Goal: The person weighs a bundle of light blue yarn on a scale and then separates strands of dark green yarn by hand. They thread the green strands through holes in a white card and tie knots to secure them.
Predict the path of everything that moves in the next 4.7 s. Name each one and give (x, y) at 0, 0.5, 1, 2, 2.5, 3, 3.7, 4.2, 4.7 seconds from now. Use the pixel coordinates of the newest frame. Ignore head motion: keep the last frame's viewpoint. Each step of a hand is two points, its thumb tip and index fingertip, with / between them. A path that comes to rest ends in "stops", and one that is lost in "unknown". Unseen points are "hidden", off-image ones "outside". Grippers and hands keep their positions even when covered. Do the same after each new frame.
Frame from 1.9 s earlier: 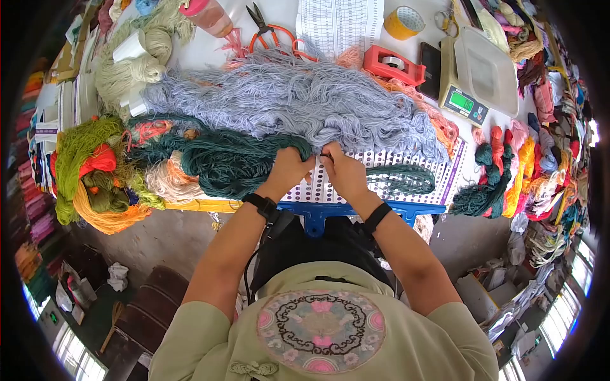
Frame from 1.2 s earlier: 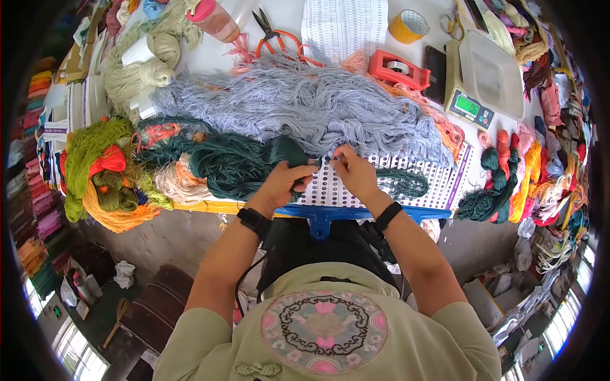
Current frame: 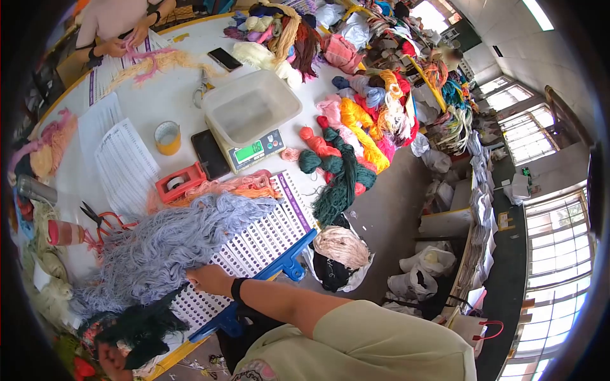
large dark green yarn bundle: (141, 331) (150, 350) outside outside outside outside outside outside (134, 328)
thin bunch of dark green strands: (172, 296) (172, 312) hidden hidden hidden hidden hidden hidden hidden
left hand: (100, 342)/(106, 349) (124, 362)/(125, 348) outside outside outside outside outside outside (83, 371)/(87, 375)
right hand: (199, 290)/(195, 281) (187, 309)/(185, 297) outside outside outside outside outside outside (333, 192)/(331, 189)

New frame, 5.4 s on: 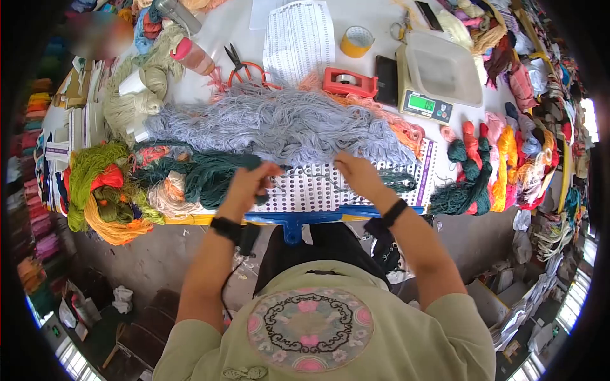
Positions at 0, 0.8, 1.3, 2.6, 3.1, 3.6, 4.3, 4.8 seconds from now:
large dark green yarn bundle: (219, 177) (220, 177) (229, 176) (233, 176) (205, 179) (183, 208) (168, 269) (173, 265)
thin bunch of dark green strands: (389, 179) (393, 172) (382, 173) (371, 174) (269, 167) hidden hidden hidden
left hand: (263, 164)/(268, 169) (285, 168)/(289, 169) (296, 173)/(294, 180) (300, 177)/(299, 178) (149, 170)/(153, 172) (181, 200)/(222, 182) (187, 280)/(212, 259) (190, 266)/(211, 254)
right hand: (344, 163)/(344, 160) (327, 167)/(327, 162) (306, 171)/(307, 166) (304, 176)/(307, 164) (304, 174)/(310, 166) (245, 212)/(244, 201) (228, 277)/(223, 270) (221, 274)/(219, 265)

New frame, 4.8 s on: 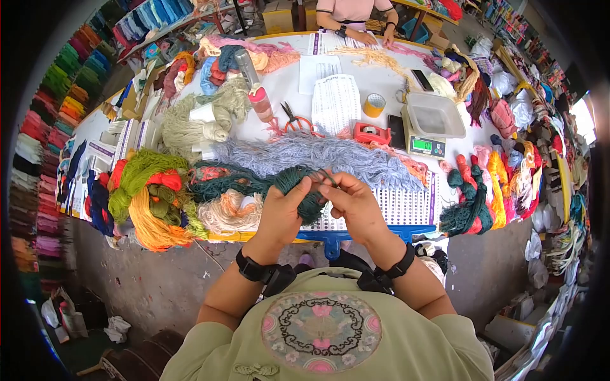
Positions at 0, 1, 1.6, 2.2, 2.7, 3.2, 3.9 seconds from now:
large dark green yarn bundle: (286, 186) (292, 188) (295, 185) (295, 176) (267, 197) (250, 182) (282, 195)
thin bunch of dark green strands: hidden hidden hidden hidden (382, 195) (429, 196) (408, 187)
left hand: (306, 179)/(319, 176) (313, 178)/(326, 177) (318, 178)/(328, 178) (318, 166)/(327, 169) (205, 180)/(209, 184) (263, 176)/(267, 174) (342, 196)/(338, 203)
right hand: (325, 187)/(322, 185) (338, 186)/(335, 186) (330, 188)/(328, 185) (337, 185)/(334, 190) (444, 174)/(442, 179) (444, 183)/(441, 180) (350, 194)/(350, 189)

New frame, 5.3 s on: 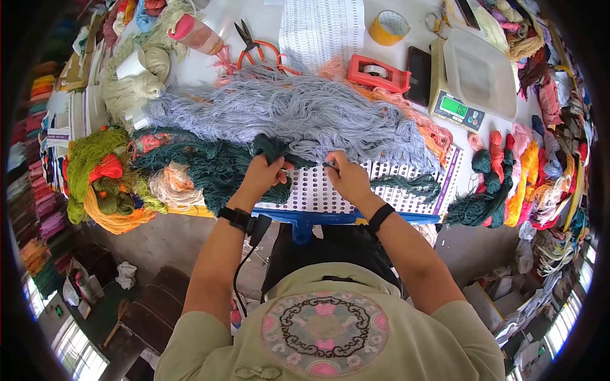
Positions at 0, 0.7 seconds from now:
left hand: (282, 156)/(287, 166) (319, 178)/(326, 172)

